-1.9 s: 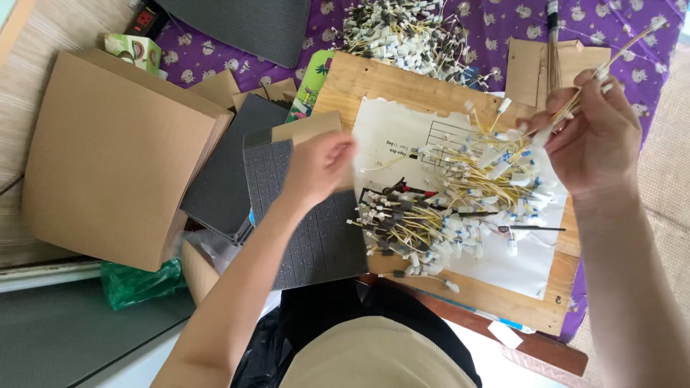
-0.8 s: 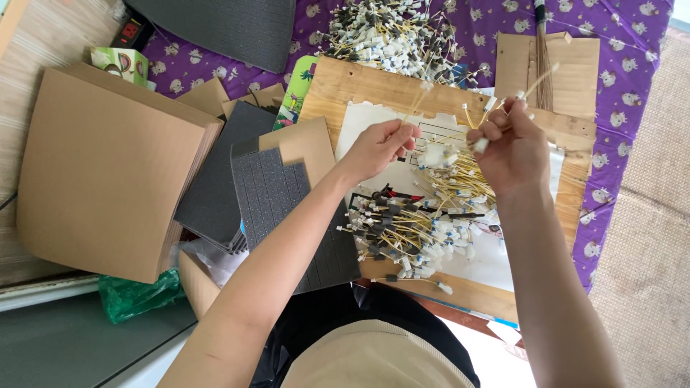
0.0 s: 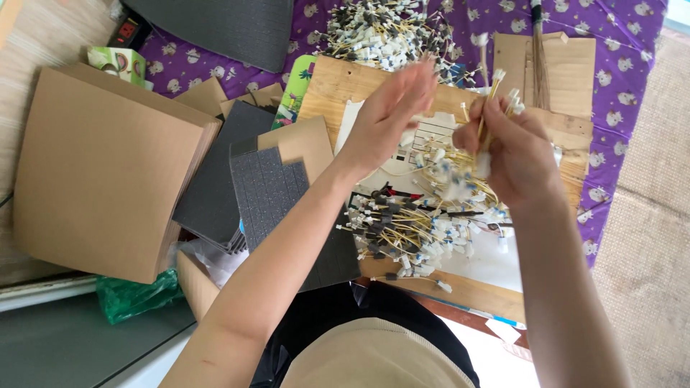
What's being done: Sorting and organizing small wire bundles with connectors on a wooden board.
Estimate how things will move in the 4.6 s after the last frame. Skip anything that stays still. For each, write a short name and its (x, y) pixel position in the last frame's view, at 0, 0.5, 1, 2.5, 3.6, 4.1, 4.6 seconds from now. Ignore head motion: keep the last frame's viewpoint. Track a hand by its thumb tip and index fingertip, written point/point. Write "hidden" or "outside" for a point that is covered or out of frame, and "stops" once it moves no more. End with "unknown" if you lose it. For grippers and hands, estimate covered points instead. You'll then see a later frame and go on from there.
bunch of yellow wires with white connectors: (492, 119) (482, 186) (476, 214) (438, 191) stops
small gray foam strip: hidden hidden hidden (365, 157) (403, 205) (400, 200) (407, 202)
left hand: (421, 83)/(433, 57) (413, 121)/(434, 101) (301, 182)/(309, 162) (387, 181)/(360, 160) (403, 211)/(389, 204) (401, 205)/(394, 202) (410, 192)/(401, 203)
right hand: (488, 109)/(481, 122) (465, 176)/(443, 168) (451, 213)/(446, 207) (407, 189)/(411, 188) (416, 197)/(416, 188) (416, 198)/(416, 191) (415, 205)/(416, 196)

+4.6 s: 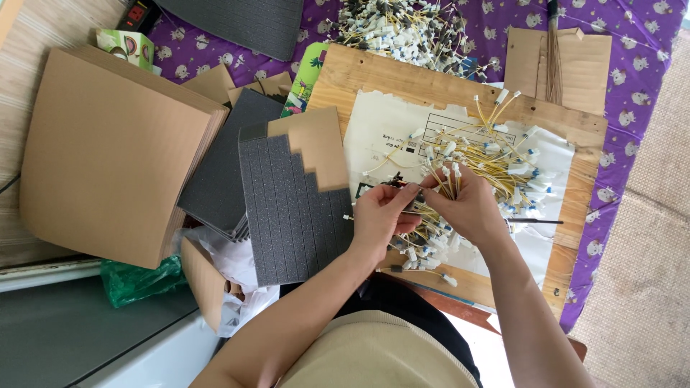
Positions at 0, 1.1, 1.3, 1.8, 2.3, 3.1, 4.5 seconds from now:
bunch of yellow wires with white connectors: (451, 185) (463, 199) (462, 197) (459, 205) (455, 205) (439, 198) (443, 194)
small gray foam strip: (417, 194) (415, 195) (415, 204) (409, 196) (412, 207) hidden hidden
left hand: (420, 184)/(410, 195) (407, 174)/(424, 182) (419, 205)/(424, 181) (380, 167)/(401, 162) (415, 220)/(419, 177) (301, 174)/(307, 148) (408, 200)/(400, 198)
right hand: (425, 197)/(427, 188) (425, 201)/(431, 196) (426, 199)/(431, 196) (421, 205)/(427, 203) (420, 207)/(421, 206) (411, 205)/(412, 198) (419, 204)/(420, 185)

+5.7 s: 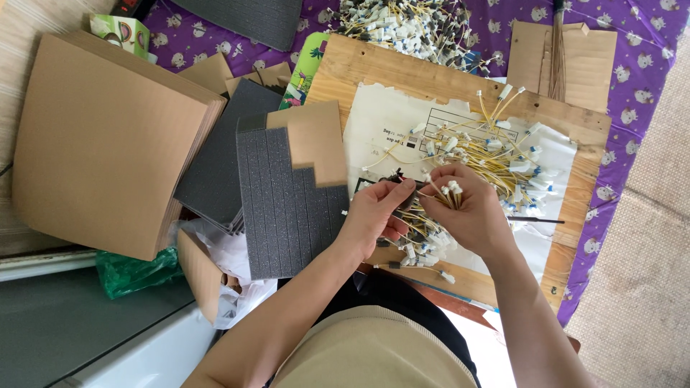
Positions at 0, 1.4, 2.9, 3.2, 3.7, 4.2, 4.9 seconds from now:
bunch of yellow wires with white connectors: (450, 197) (463, 203) (456, 214) (461, 213) (457, 217) (449, 222) (454, 218)
small gray foam strip: (414, 189) (425, 187) (414, 212) (417, 214) (420, 217) (414, 218) (411, 226)
left hand: (414, 182)/(408, 195) (407, 169)/(421, 189) (417, 225)/(416, 197) (417, 226)/(418, 193) (416, 227)/(423, 187) (394, 201)/(407, 179) (405, 238)/(419, 187)
right hand: (422, 203)/(423, 198) (426, 206)/(431, 204) (420, 230)/(424, 224) (428, 233)/(430, 229) (425, 235)/(429, 243) (419, 238)/(416, 238) (415, 235)/(427, 251)

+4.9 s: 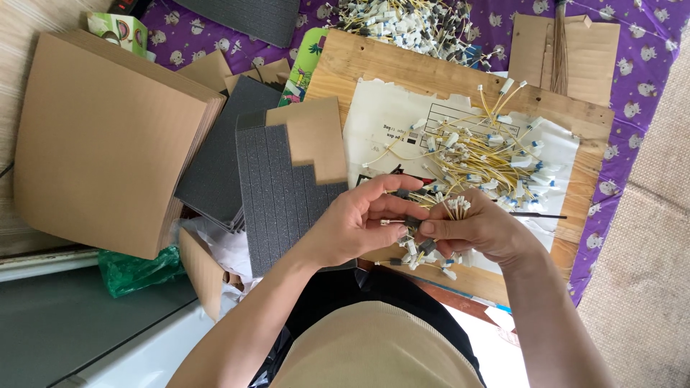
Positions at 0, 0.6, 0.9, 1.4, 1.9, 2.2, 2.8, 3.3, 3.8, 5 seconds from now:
bunch of yellow wires with white connectors: (455, 214) (451, 211) (459, 199) (531, 196) (431, 218) (435, 196) (445, 176) stops
pre-cut gray foam sheet on brown backing: (294, 186) (294, 186) (294, 186) (294, 186) (294, 186) (294, 186) (294, 186) (294, 186) (310, 202) (309, 199)
left hand: (406, 234)/(419, 183) (407, 221)/(408, 195) (406, 220)/(415, 203) (395, 204)/(399, 204) (436, 215)/(445, 202) (414, 190)/(419, 173) (394, 160)/(395, 161) (286, 144)/(284, 135) (276, 152)/(263, 122) (278, 146)/(277, 130)
right hand: (416, 231)/(428, 248) (418, 218)/(413, 229) (427, 192)/(417, 201) (514, 167)/(487, 167) (414, 234)/(407, 239) (427, 205)/(424, 210) (417, 177)/(424, 172) (420, 185)/(427, 176) stops

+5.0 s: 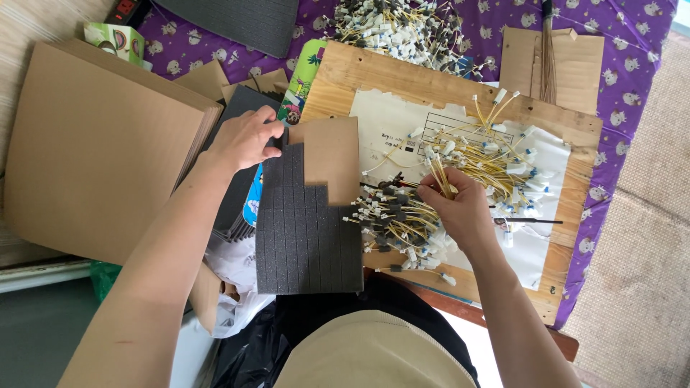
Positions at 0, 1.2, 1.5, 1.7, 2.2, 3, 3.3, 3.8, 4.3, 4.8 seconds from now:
bunch of yellow wires with white connectors: (441, 180) (442, 181) (441, 180) (441, 180) (441, 182) (458, 189) (459, 192) (460, 192) (451, 190) (445, 187)
small gray foam strip: (278, 134) (382, 189) (410, 194) (409, 193) (413, 194) (416, 199) (413, 191) (415, 198) (416, 197) hidden
left hand: (277, 154)/(275, 139) (377, 202)/(374, 200) (411, 205)/(402, 206) (409, 202)/(400, 204) (415, 187)/(401, 208) (418, 201)/(428, 184) (419, 199)/(409, 166) (419, 214)/(410, 156) (405, 205)/(408, 193) (398, 173)/(399, 177)
right hand: (420, 192)/(423, 185) (420, 194)/(423, 183) (419, 194)/(422, 181) (419, 194)/(422, 181) (421, 200)/(423, 187) (426, 199)/(434, 194) (425, 200)/(432, 195) (426, 203)/(431, 198) (428, 199)/(431, 196) (417, 195)/(423, 188)

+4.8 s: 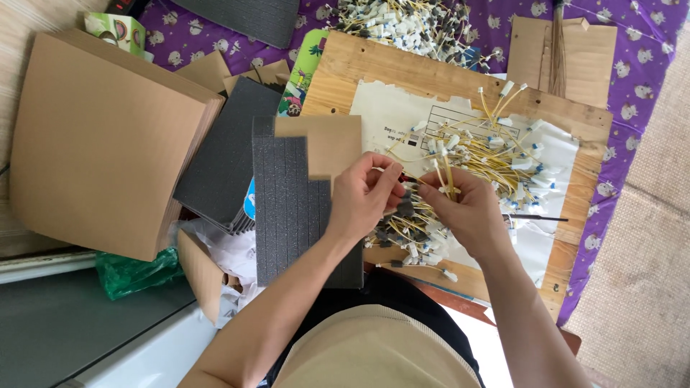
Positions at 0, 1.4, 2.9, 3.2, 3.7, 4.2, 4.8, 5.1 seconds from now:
bunch of yellow wires with white connectors: (447, 183) (439, 190) (440, 190) (441, 186) (444, 189) (442, 189) (461, 187) (461, 189)
small gray foam strip: hidden (274, 132) (266, 139) (293, 127) (410, 196) stops
left hand: (400, 169)/(400, 172) (276, 143)/(277, 123) (270, 151)/(263, 139) (298, 130)/(289, 126) (406, 199)/(404, 198) (416, 187)/(406, 196) (430, 226)/(424, 221) (427, 227)/(422, 224)
right hand: (419, 191)/(425, 184) (427, 197)/(419, 191) stops

